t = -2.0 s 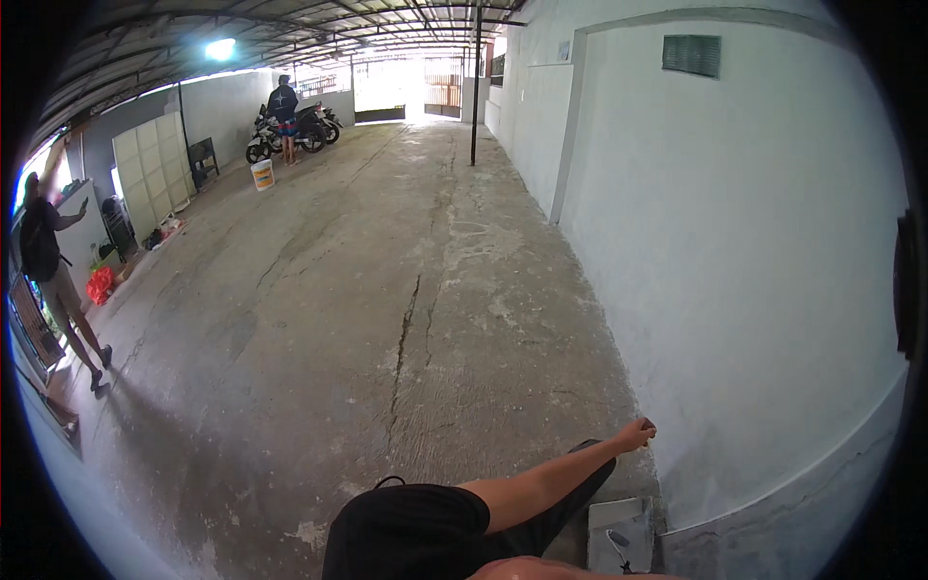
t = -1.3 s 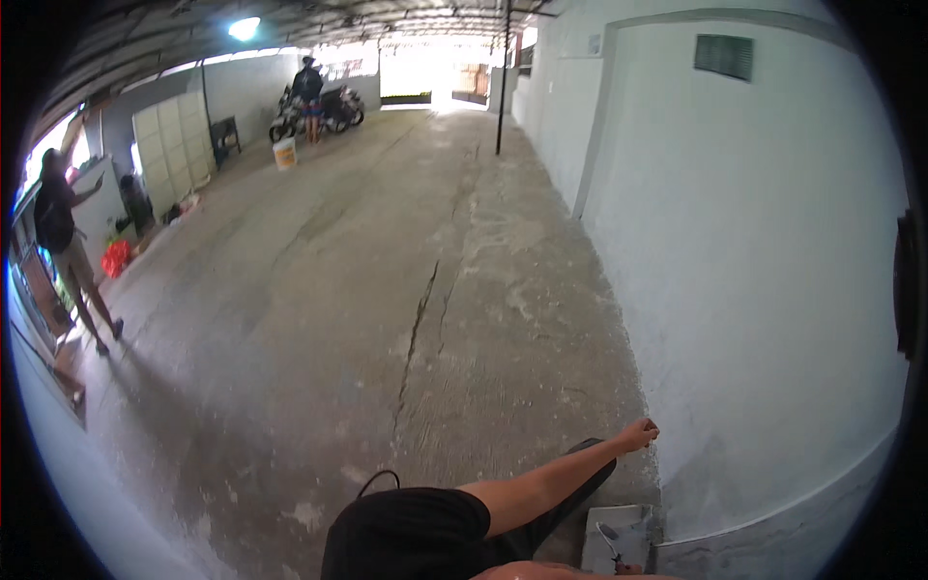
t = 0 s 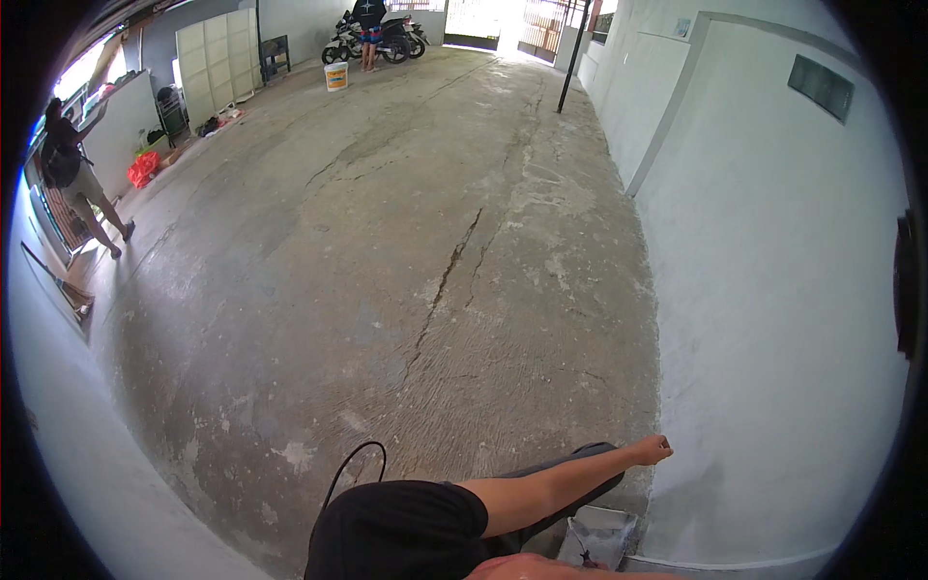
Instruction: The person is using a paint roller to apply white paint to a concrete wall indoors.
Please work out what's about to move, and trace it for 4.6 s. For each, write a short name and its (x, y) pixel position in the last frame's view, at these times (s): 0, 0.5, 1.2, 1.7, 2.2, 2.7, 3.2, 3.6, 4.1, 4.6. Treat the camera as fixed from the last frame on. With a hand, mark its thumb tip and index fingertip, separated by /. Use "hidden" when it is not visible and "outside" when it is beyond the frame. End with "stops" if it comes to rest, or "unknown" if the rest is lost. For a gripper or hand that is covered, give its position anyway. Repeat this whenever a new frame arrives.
left hand: (671, 452)/(666, 451) (665, 453)/(657, 451) (643, 459)/(647, 453) (654, 444)/(653, 442) (530, 119)/(507, 110) (490, 96)/(473, 106) (474, 116)/(453, 119) (478, 108)/(452, 85) (618, 270)/(612, 248) (645, 480)/(657, 464)

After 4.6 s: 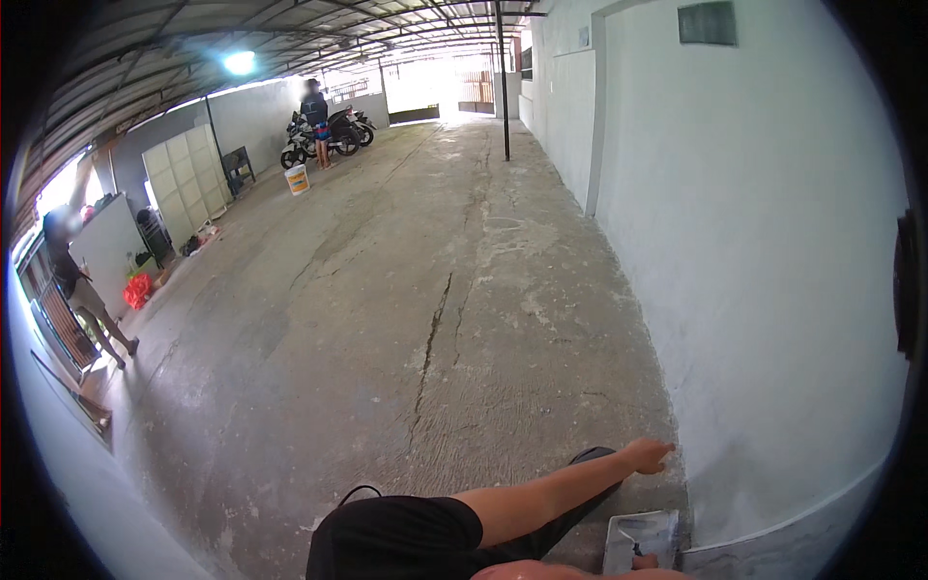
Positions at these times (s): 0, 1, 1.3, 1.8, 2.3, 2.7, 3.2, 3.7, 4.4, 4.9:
left hand: (658, 468)/(667, 448) (568, 322)/(577, 295) (358, 162)/(345, 144) (476, 224)/(462, 216) (663, 479)/(677, 460) (648, 469)/(650, 463) (643, 464)/(643, 460) (640, 458)/(651, 432) (589, 312)/(588, 303) (330, 178)/(313, 175)

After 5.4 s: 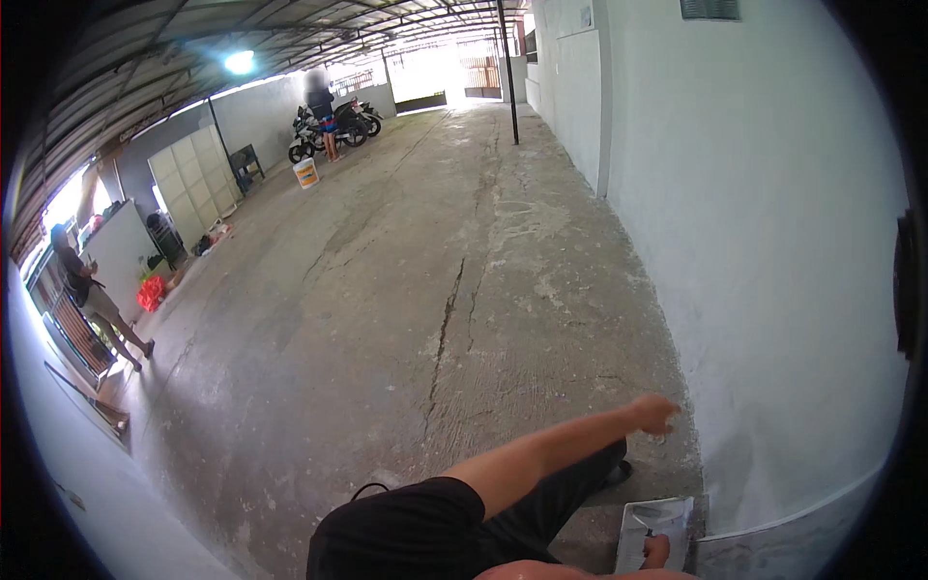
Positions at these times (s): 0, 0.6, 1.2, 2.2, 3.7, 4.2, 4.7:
left hand: (665, 430)/(673, 410) (648, 450)/(647, 444) (650, 468)/(646, 456) (658, 469)/(658, 459) (648, 459)/(645, 455) stops

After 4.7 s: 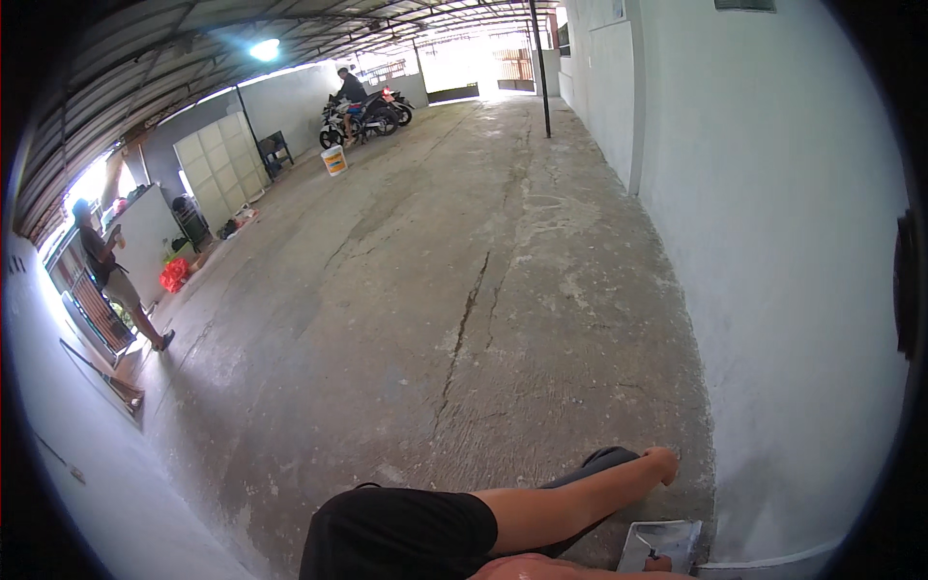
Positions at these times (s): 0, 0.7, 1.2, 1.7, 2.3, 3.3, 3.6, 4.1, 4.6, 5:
left hand: (661, 482)/(659, 475) (659, 482)/(658, 476) (660, 482)/(658, 476) (659, 483)/(657, 477) (659, 482)/(659, 476) (663, 485)/(661, 477) (662, 483)/(662, 476) (669, 476)/(682, 443) (663, 481)/(666, 469) (660, 482)/(660, 476)

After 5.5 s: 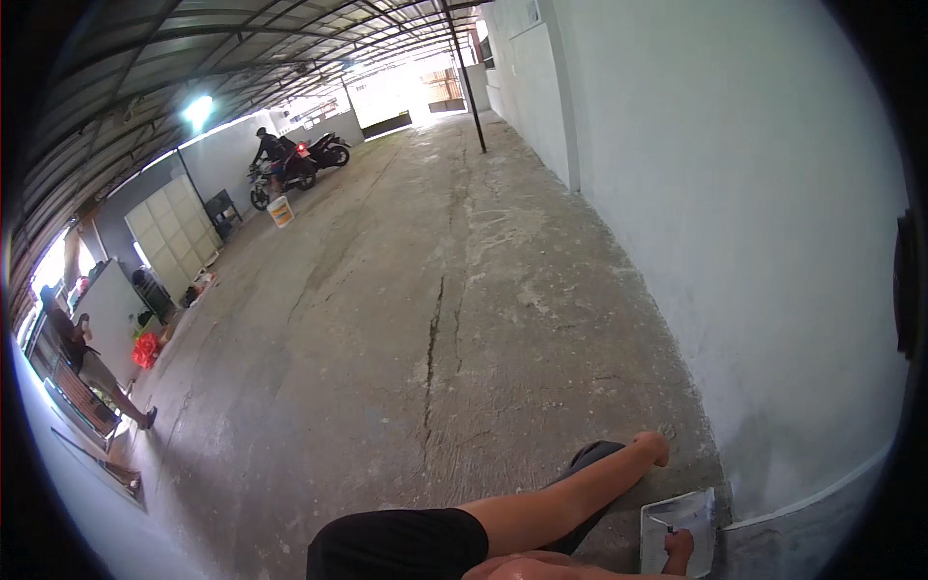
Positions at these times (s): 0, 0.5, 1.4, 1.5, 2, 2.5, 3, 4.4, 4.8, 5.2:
small paint roller with black handle: (664, 523) (664, 534) (660, 533) (659, 532) (653, 540) (649, 559) (652, 566) (658, 562) (657, 556) (669, 535)
left hand: (655, 462)/(654, 458) (663, 466)/(660, 460) (660, 466)/(656, 451) (663, 462)/(658, 446) (685, 492)/(680, 476) (705, 533)/(717, 518) (714, 506)/(730, 489) (706, 496)/(716, 478) stops
right hand: (669, 538)/(673, 540) (667, 547)/(674, 548) (656, 562)/(657, 560) (653, 559)/(655, 558) (641, 570)/(642, 571) outside outside outside outside (660, 563)/(664, 563)

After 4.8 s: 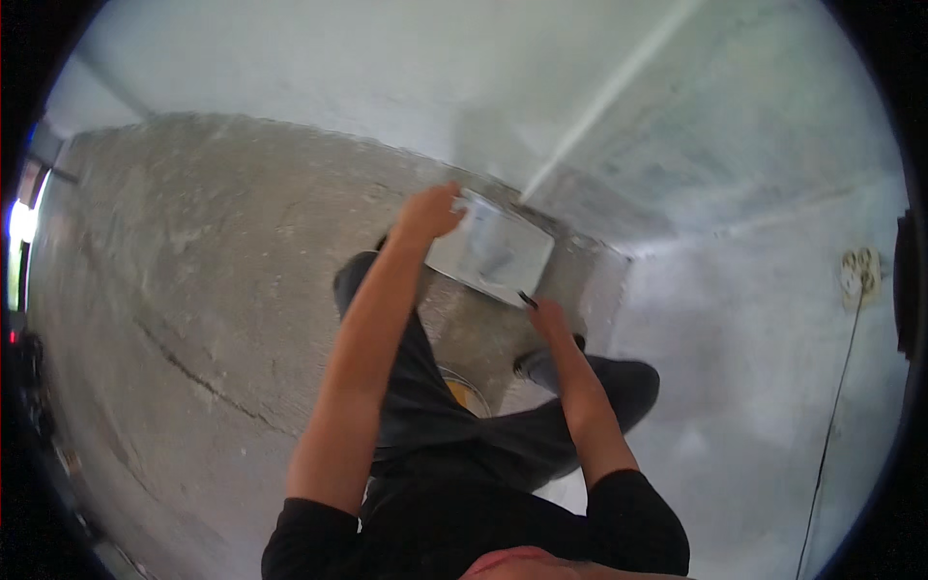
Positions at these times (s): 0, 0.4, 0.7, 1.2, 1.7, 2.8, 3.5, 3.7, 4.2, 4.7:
small paint roller with black handle: (497, 278) (483, 259) (493, 256) (484, 257) (535, 223) hidden hidden hidden (859, 187) hidden
left hand: (463, 212)/(454, 197) (468, 215)/(457, 198) (461, 211)/(450, 197) (463, 214)/(451, 198) (453, 220)/(437, 204) (490, 226)/(469, 223) stops
right hand: (528, 307)/(532, 303) (507, 283)/(510, 279) (518, 287)/(521, 281) (510, 284)/(514, 276) (552, 279)/(560, 272) (864, 225)/(865, 225) unknown

